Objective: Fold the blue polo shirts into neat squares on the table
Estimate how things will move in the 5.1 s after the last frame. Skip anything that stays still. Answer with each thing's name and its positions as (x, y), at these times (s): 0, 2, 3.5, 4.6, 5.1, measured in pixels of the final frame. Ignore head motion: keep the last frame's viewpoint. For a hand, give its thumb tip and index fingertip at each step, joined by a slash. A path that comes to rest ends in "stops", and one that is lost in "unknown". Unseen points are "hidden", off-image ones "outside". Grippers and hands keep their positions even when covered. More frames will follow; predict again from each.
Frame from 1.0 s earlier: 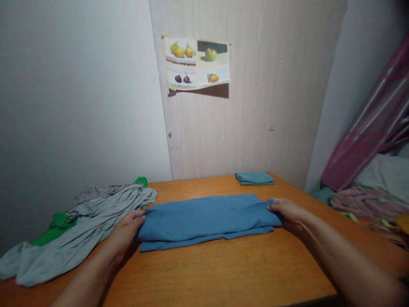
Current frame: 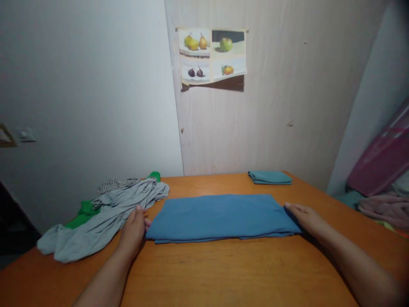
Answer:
blue polo shirt: (222, 217) (216, 219) (223, 231) (224, 228) (224, 161)
left hand: (141, 206)/(148, 212) (169, 219)/(170, 212) (164, 225)/(160, 230) (185, 207)/(182, 207) (177, 165)/(175, 165)
right hand: (284, 205)/(289, 216) (276, 205)/(272, 200) (293, 207)/(287, 210) (262, 203)/(258, 201) (279, 165)/(270, 161)

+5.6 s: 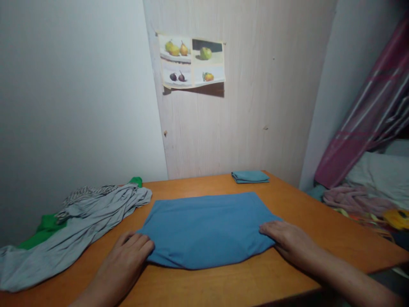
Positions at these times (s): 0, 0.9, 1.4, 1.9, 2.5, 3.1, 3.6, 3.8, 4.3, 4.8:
blue polo shirt: (208, 229) (207, 239) (209, 240) (211, 233) (212, 230) (211, 230) (209, 231) (209, 231) (208, 229) (211, 225)
left hand: (142, 254)/(151, 259) (152, 232)/(152, 229) (162, 228)/(163, 218) (157, 210)/(154, 211) (168, 207)/(164, 211) (166, 204)/(159, 209) (161, 203)/(156, 209) (166, 206)/(162, 202) (176, 235)/(173, 218) (206, 224)/(204, 213)
right hand: (276, 242)/(259, 235) (272, 216)/(267, 216) (262, 215)/(252, 209) (261, 202)/(261, 199) (251, 199)/(254, 199) (249, 196)/(254, 197) (249, 198)/(253, 196) (246, 193)/(247, 191) (243, 213)/(243, 203) (220, 213)/(219, 203)

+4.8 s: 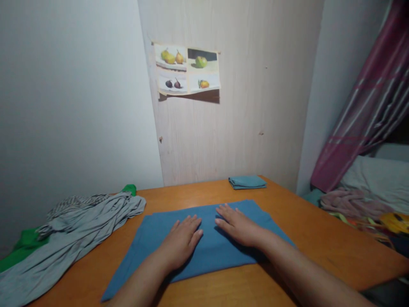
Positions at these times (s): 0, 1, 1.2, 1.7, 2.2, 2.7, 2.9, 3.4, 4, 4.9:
blue polo shirt: (208, 236) (207, 235) (206, 234) (208, 234) (206, 236) (205, 233) (205, 235) (205, 237) (201, 238) (198, 234)
left hand: (202, 235)/(201, 223) (202, 245)/(204, 239) (205, 243)/(204, 237) (206, 246)/(207, 250) (201, 234)/(206, 230) (207, 253)/(205, 233) (210, 259)/(206, 234) (210, 266)/(206, 234) (198, 236)/(200, 228) (193, 239)/(197, 226)
right hand: (217, 223)/(217, 211) (221, 225)/(221, 227) (215, 243)/(215, 240) (219, 223)/(219, 228) (216, 230)/(212, 222) (214, 251)/(208, 229) (214, 255)/(210, 226) (208, 229)/(207, 217) (201, 245)/(202, 226) (191, 243)/(197, 223)

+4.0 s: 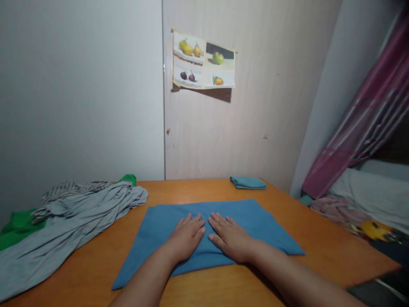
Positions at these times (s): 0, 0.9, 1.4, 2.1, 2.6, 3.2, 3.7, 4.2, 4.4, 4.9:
blue polo shirt: (206, 232) (203, 228) (206, 233) (223, 233) (227, 230) (237, 227) (236, 230) (239, 229) stops
left hand: (205, 230)/(205, 222) (199, 233)/(201, 220) (188, 227)/(190, 217) (152, 228)/(144, 225) (163, 223)/(162, 221) (212, 218)/(211, 212) (203, 201)/(202, 202) (209, 249)/(208, 227) (207, 246)/(204, 227) (180, 263)/(186, 251)
right hand: (210, 238)/(208, 220) (200, 235)/(203, 216) (199, 252)/(196, 227) (197, 253)/(196, 228) (196, 253)/(195, 227) (214, 226)/(203, 214) (218, 210)/(212, 201) (219, 214)/(210, 202) (217, 218)/(210, 203) (215, 224)/(207, 211)

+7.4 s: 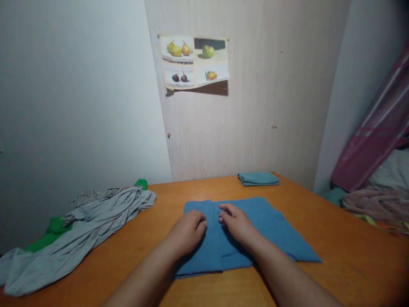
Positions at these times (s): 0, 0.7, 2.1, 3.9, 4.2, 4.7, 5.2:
blue polo shirt: (240, 232) (233, 234) (228, 227) (218, 228) stops
left hand: (208, 224)/(208, 226) (225, 237)/(216, 218) unknown
right hand: (221, 213)/(216, 207) (232, 204)/(230, 204) (274, 221)/(277, 219) (254, 225)/(263, 231) (252, 237)/(261, 237) (250, 232)/(258, 242) (258, 233)/(264, 235)

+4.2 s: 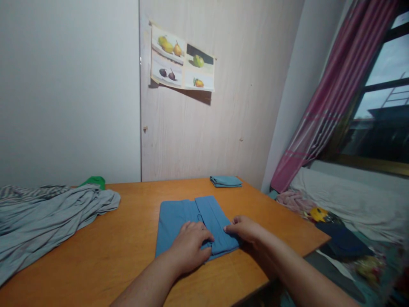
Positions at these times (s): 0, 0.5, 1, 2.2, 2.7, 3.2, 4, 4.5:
blue polo shirt: (196, 222) (195, 224) (197, 223) (182, 235) (178, 237) (176, 238) (181, 221) (183, 227)
left hand: (209, 249)/(215, 244) (211, 249)/(214, 244) (213, 246)/(209, 251) (163, 200)/(179, 207) (173, 211)/(173, 209) (164, 216)/(160, 205) (197, 253)/(196, 247) (190, 230)/(186, 230)
right hand: (225, 230)/(232, 229) (224, 226)/(231, 232) (230, 226)/(235, 226) (181, 223)/(179, 218) (187, 225)/(186, 224) (201, 252)/(188, 231) (209, 251)/(214, 257) (199, 256)/(204, 263)

